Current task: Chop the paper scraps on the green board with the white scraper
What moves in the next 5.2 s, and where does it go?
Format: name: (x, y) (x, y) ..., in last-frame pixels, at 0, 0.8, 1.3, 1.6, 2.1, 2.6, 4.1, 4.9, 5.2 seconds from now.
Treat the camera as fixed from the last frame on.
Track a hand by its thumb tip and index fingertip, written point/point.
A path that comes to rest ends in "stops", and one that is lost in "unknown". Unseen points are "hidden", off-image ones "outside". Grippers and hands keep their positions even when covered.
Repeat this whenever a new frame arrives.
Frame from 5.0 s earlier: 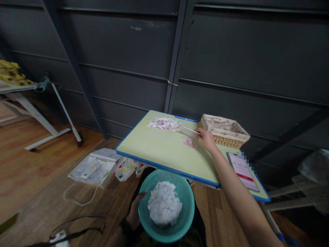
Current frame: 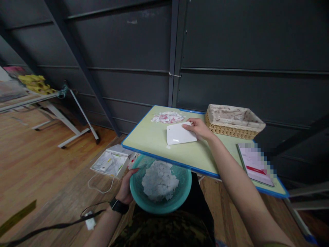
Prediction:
white plastic scraper: (180, 134) (180, 134) (171, 144) (183, 118) (173, 119) (172, 119) (175, 123) (178, 124) (179, 124)
right hand: (182, 127)/(185, 128) (182, 127)/(186, 128) (174, 135)/(177, 136) (188, 114)/(191, 116) (179, 125)/(180, 121) (178, 124)/(178, 123) (182, 124)/(182, 119) (185, 124)/(183, 120) (185, 124)/(183, 121)

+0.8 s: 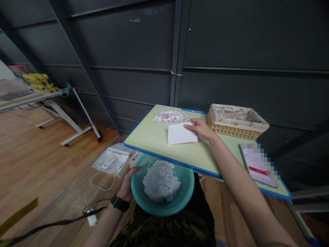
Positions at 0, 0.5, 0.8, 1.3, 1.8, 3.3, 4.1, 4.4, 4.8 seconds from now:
white plastic scraper: (182, 134) (173, 143) (185, 118) (175, 118) (173, 118) (177, 122) (180, 124) stops
right hand: (183, 126)/(187, 128) (175, 134)/(179, 135) (190, 114)/(193, 116) (181, 124)/(181, 121) (179, 124)/(179, 122) (184, 124)/(184, 119) (187, 123)/(185, 120) stops

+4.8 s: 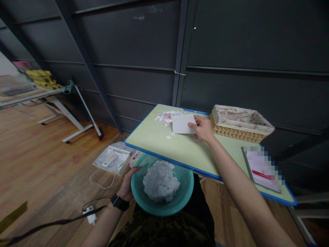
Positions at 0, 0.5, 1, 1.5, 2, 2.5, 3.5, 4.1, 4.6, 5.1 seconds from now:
white plastic scraper: (184, 124) (183, 125) (183, 129) (189, 125) (183, 131) (180, 135) (179, 134) (177, 123) (179, 121) (176, 121)
small white paper scrap: (169, 137) (169, 137) (172, 144) (173, 144) (171, 146) (169, 149) (168, 149) hidden hidden hidden
right hand: (190, 124)/(189, 120) (189, 125)/(187, 121) (189, 127)/(188, 124) (194, 124)/(193, 121) (188, 129)/(187, 126) (185, 132)/(185, 129) (183, 133)/(183, 130) (185, 125)/(186, 122) (185, 123)/(185, 121) (183, 124)/(182, 121)

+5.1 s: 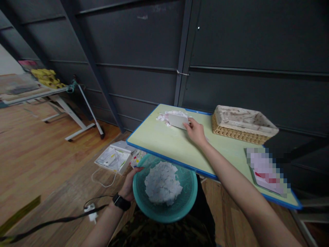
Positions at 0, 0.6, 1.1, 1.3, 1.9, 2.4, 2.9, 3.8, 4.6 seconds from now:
white plastic scraper: (178, 121) (184, 121) (179, 123) (180, 122) (181, 124) (183, 122) (181, 123) (185, 123) (175, 121)
right hand: (185, 124)/(184, 121) (190, 123)/(189, 119) (186, 125)/(185, 122) (186, 125)/(185, 122) (188, 125)/(187, 122) (190, 122)/(189, 120) (188, 124)/(188, 122) (193, 124)/(192, 120) (183, 124)/(182, 122)

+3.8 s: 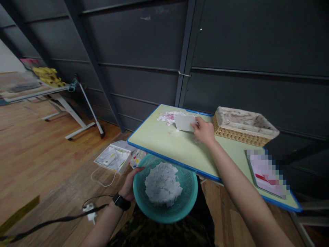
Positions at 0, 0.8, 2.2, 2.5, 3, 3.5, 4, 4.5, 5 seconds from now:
white plastic scraper: (186, 123) (176, 121) (187, 127) (183, 136) (182, 136) (185, 127) (187, 131) (176, 137) (184, 126)
small white paper scrap: (176, 132) (175, 138) (175, 138) (172, 149) (170, 151) hidden hidden hidden hidden
right hand: (193, 125)/(193, 121) (183, 125)/(183, 122) (192, 127)/(193, 125) (190, 133)/(190, 131) (187, 136)/(188, 133) (191, 127)/(192, 125) (192, 130)/(192, 128) (183, 135)/(183, 132) (188, 130)/(193, 128)

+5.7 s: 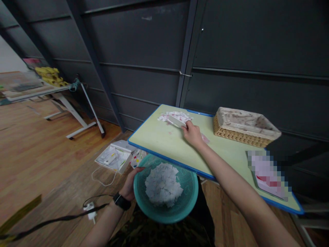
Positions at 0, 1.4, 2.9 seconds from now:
white plastic scraper: (176, 122) (175, 122) (154, 138)
right hand: (184, 128)/(183, 128) (182, 128)/(180, 128) (166, 148)/(161, 145)

